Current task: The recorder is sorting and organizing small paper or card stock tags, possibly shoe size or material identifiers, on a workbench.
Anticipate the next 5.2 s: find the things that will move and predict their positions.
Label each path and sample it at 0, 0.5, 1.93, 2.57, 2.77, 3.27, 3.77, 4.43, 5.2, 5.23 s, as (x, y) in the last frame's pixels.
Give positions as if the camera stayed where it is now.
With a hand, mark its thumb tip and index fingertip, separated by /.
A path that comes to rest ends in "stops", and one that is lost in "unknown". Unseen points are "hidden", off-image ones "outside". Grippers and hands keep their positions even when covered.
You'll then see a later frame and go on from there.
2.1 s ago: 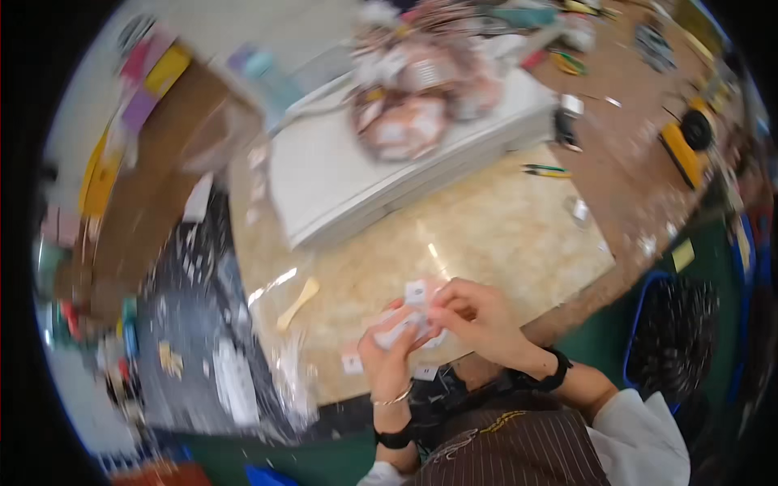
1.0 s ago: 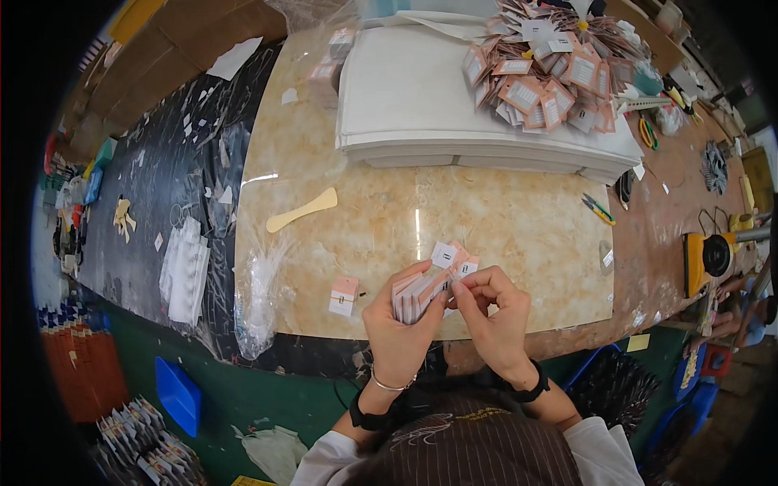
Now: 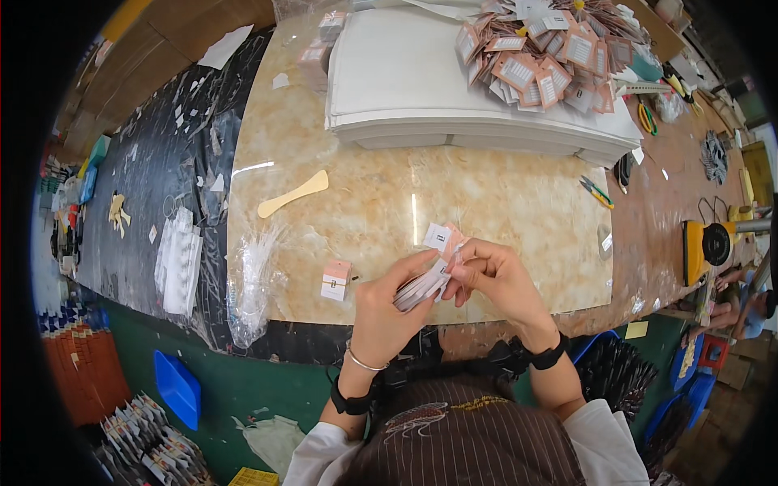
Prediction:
stack of pink and white tags: (422, 286) (400, 279) (408, 286) (418, 292) (389, 283) (399, 280) (405, 289) (418, 289) (398, 288) (399, 289)
left hand: (433, 289)/(430, 251) (417, 286)/(411, 265) (431, 283)/(418, 255) (432, 300)/(429, 276) (408, 289)/(401, 271) (420, 283)/(407, 253) (431, 285)/(414, 256) (435, 294)/(426, 255) (418, 296)/(413, 276) (419, 297)/(414, 276)
right hand: (456, 264)/(454, 266) (475, 208)/(473, 208) (444, 272)/(446, 273) (486, 225)/(479, 226) (476, 219)/(473, 220) (444, 282)/(445, 285) (443, 280)/(444, 283) (449, 281)/(442, 278) (470, 221)/(465, 223) (470, 221)/(465, 222)

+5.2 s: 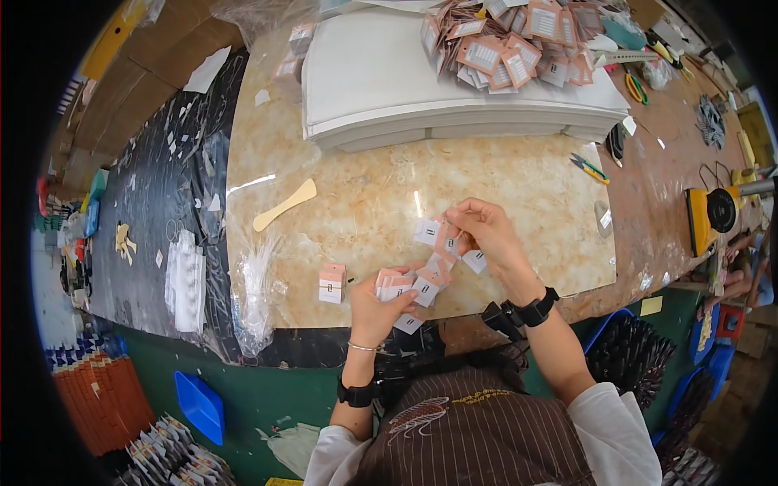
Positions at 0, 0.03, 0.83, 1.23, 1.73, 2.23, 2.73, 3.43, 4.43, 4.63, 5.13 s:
stack of pink and white tags: (394, 286) (395, 286) (392, 280) (395, 284) (411, 292) (426, 285) (375, 283) (383, 291) (399, 322) (388, 331) (407, 304)
left hand: (415, 291)/(409, 272) (415, 292)/(409, 272) (412, 282)/(401, 256) (420, 280)/(400, 257) (429, 295)/(420, 267) (441, 295)/(433, 270) (394, 287)/(382, 264) (405, 286)/(390, 261) (410, 330)/(401, 306) (401, 336)/(391, 312) (420, 309)/(408, 288)
right hand: (458, 211)/(454, 214) (458, 211)/(454, 213) (432, 281)/(433, 285) (432, 277)/(435, 282) (440, 281)/(435, 282) (473, 213)/(468, 217) (480, 203)/(479, 202) (414, 281)/(422, 284) (472, 202)/(472, 204) (440, 199)/(443, 193) (393, 208)/(400, 205)

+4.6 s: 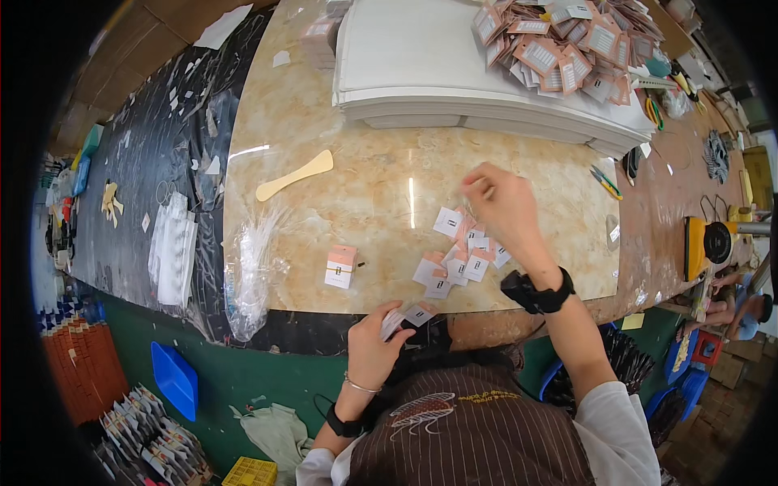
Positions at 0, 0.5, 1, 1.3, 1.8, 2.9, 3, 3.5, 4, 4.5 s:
stack of pink and white tags: (394, 322) (416, 295) (381, 277) (384, 280) (367, 280) (385, 276) (392, 275) (404, 279) (412, 293) (389, 262)
left hand: (408, 328)/(399, 302) (429, 301)/(419, 279) (394, 279)/(393, 254) (391, 284)/(391, 258) (377, 281)/(376, 259) (412, 272)/(391, 244) (417, 272)/(397, 246) (429, 272)/(410, 247) (429, 294)/(428, 263) (415, 268)/(403, 248)
right hand: (466, 191)/(470, 185) (411, 194)/(419, 191) (502, 206)/(502, 207) (505, 194)/(506, 190) (417, 236)/(414, 236) (434, 277)/(441, 270) (438, 276)/(444, 269) (451, 272)/(455, 265) (450, 274)/(447, 279) (558, 221)/(559, 218)

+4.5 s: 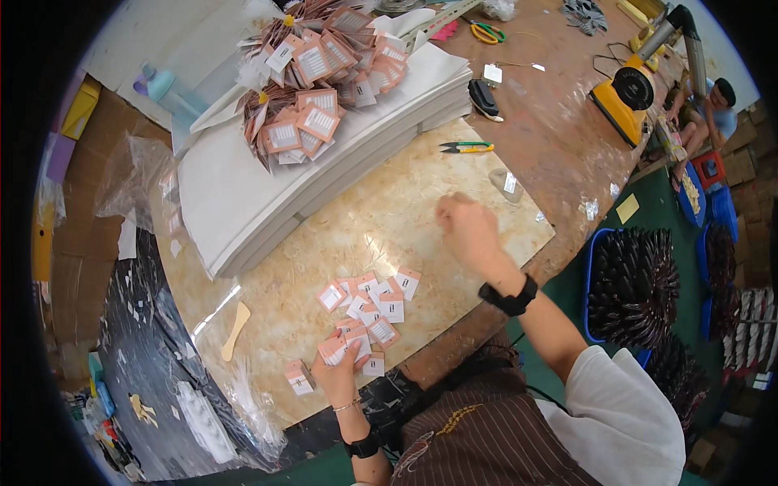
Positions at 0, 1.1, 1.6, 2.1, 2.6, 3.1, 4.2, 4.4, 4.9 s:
stack of pink and white tags: (334, 350) (332, 368) (346, 371) (342, 361) (324, 354) (330, 356) (337, 353) (331, 349) (312, 358)
left hand: (355, 343)/(340, 332) (353, 358)/(329, 345) (355, 361)/(334, 344) (360, 357)/(339, 338) (341, 345)/(329, 337) (345, 354)/(327, 335) (356, 348)/(334, 331) (351, 340)/(334, 330) (321, 353)/(309, 340)
right hand: (443, 220)/(443, 218) (362, 359)/(369, 351) (359, 354)/(357, 346) (359, 280)/(367, 286) (446, 263)/(447, 259) (369, 354)/(356, 336) (360, 268)/(362, 270) (407, 238)/(412, 235) (433, 241)/(427, 231)

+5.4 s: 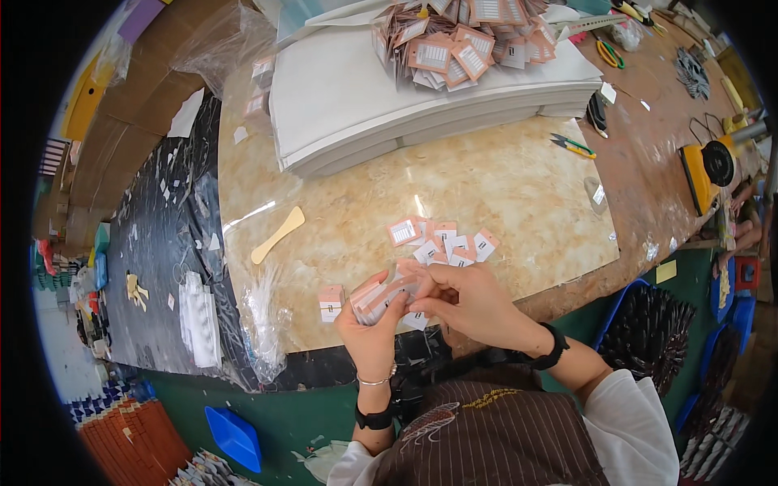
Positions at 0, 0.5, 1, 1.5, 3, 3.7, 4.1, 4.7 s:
stack of pink and white tags: (381, 296) (390, 299) (400, 293) (378, 290) (398, 299) (392, 292) (402, 293) (386, 290)
left hand: (401, 294)/(384, 272) (406, 298)/(387, 273) (411, 300)/(404, 274) (399, 284)/(384, 270) (425, 305)/(418, 276) (411, 291)/(399, 265) (417, 292)/(403, 270) (409, 291)/(394, 269)
right hand: (419, 303)/(426, 299) (416, 291)/(422, 287) (437, 234)/(439, 238) (488, 169)/(489, 165) (491, 247)/(493, 242) (425, 284)/(430, 285) (425, 280)/(430, 277) (453, 205)/(454, 213)

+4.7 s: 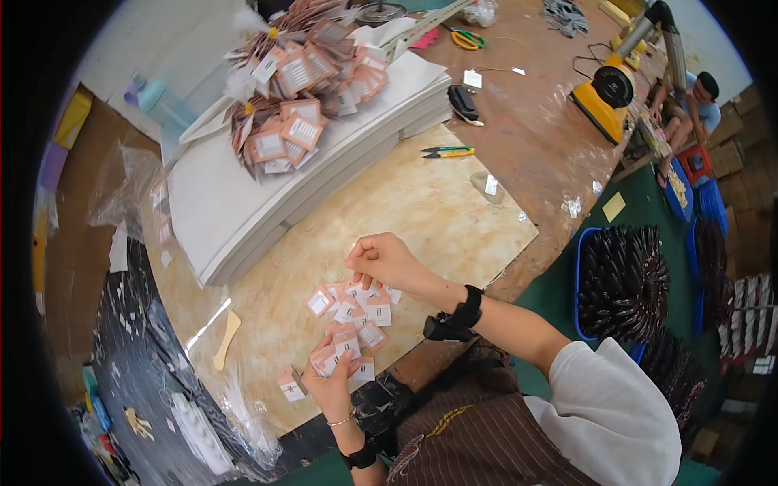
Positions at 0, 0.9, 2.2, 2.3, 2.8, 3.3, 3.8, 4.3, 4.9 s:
stack of pink and white tags: (328, 357) (308, 365) (325, 363) (325, 363) (344, 361) (352, 345) (315, 368) (323, 358) (332, 347)
left hand: (347, 351)/(328, 336) (306, 364)/(301, 347) (339, 355)/(315, 339) (340, 355)/(315, 339) (354, 355)/(324, 332) (363, 349)/(348, 331) (321, 361)/(311, 350) (327, 356)/(313, 338) (348, 343)/(328, 326)
right hand: (349, 263)/(354, 269) (468, 247)/(467, 244) (354, 350)/(354, 343) (354, 349)/(355, 342) (355, 343)/(352, 340) (366, 267)/(365, 269) (431, 181)/(432, 177) (444, 166)/(445, 167) (378, 314)/(377, 311)

